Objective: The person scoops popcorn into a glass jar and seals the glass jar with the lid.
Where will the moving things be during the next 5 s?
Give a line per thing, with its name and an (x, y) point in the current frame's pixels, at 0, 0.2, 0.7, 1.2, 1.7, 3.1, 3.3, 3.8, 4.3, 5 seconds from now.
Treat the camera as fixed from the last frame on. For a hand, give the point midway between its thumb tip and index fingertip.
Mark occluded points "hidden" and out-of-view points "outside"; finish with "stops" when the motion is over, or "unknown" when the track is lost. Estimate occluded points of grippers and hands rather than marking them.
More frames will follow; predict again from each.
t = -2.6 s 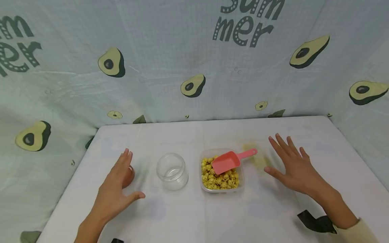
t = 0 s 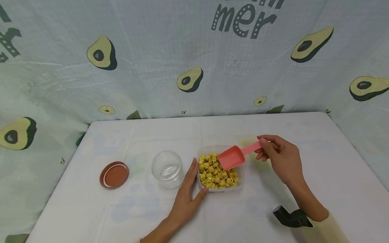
pink plastic scoop: (238, 155) (240, 155) (240, 157) (235, 160) (235, 162) (230, 166) (230, 164) (228, 164) (229, 161) (228, 160)
right hand: (256, 139) (256, 139) (251, 144) (243, 149) (247, 147) (244, 154) (246, 153) (243, 153) (244, 152) (247, 151)

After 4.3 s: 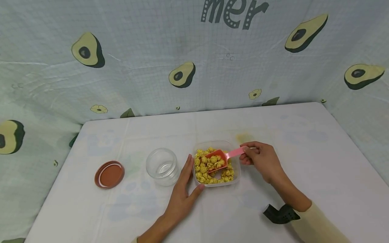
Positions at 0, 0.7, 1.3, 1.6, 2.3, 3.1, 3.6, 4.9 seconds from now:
pink plastic scoop: (223, 158) (223, 157) (227, 152) (226, 149) (206, 142) (188, 140) (185, 141) (182, 140)
left hand: (196, 172) (197, 172) (195, 173) (194, 181) (134, 178) (154, 168) stops
right hand: (239, 148) (241, 146) (248, 141) (247, 139) (229, 130) (210, 125) (205, 122) (198, 118)

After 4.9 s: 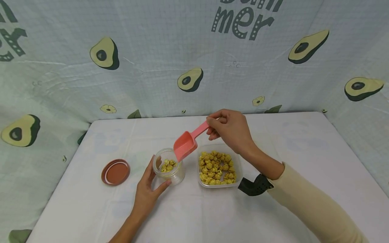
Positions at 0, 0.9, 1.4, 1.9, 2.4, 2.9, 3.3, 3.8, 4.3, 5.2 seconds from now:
pink plastic scoop: (190, 140) (207, 141) (229, 147) (239, 151) (240, 149) (233, 149) (233, 151) (232, 156) (233, 157) (227, 164)
left hand: (160, 168) (160, 169) (151, 173) (159, 188) (200, 180) (201, 172) (202, 173) unknown
right hand: (205, 120) (227, 124) (245, 131) (249, 134) (247, 135) (234, 141) (234, 143) (234, 146) (243, 142) (239, 151)

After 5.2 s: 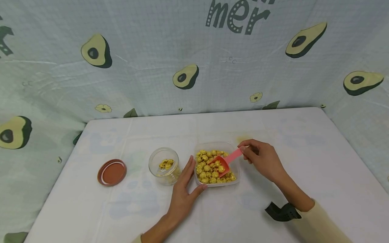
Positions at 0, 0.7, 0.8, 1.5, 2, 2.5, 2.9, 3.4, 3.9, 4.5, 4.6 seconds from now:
pink plastic scoop: (224, 162) (220, 168) (221, 168) (222, 169) (223, 167) (226, 164) (228, 162) (228, 157) (220, 151) (207, 144) (204, 143)
right hand: (237, 149) (236, 159) (238, 158) (239, 161) (242, 159) (246, 156) (248, 154) (249, 148) (243, 142) (231, 134) (229, 133)

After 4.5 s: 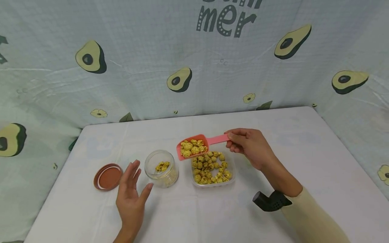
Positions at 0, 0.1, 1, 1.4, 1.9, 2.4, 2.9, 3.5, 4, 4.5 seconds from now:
pink plastic scoop: (201, 144) (198, 144) (182, 146) (180, 144) (179, 144) (178, 144) (175, 143) (174, 142) (175, 143) (196, 144)
right hand: (224, 134) (222, 133) (203, 133) (200, 131) (197, 128) (195, 126) (190, 125) (187, 124) (189, 125) (214, 127)

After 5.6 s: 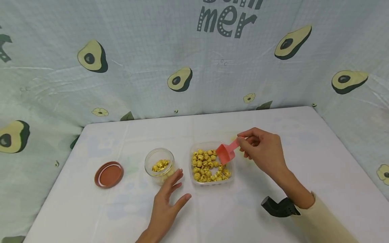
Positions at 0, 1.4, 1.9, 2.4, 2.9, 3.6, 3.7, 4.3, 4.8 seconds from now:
pink plastic scoop: (229, 151) (217, 155) (216, 156) (215, 158) (216, 164) stops
left hand: (183, 182) (194, 171) stops
right hand: (236, 139) (233, 146) (231, 146) (229, 147) (229, 151) (229, 155) stops

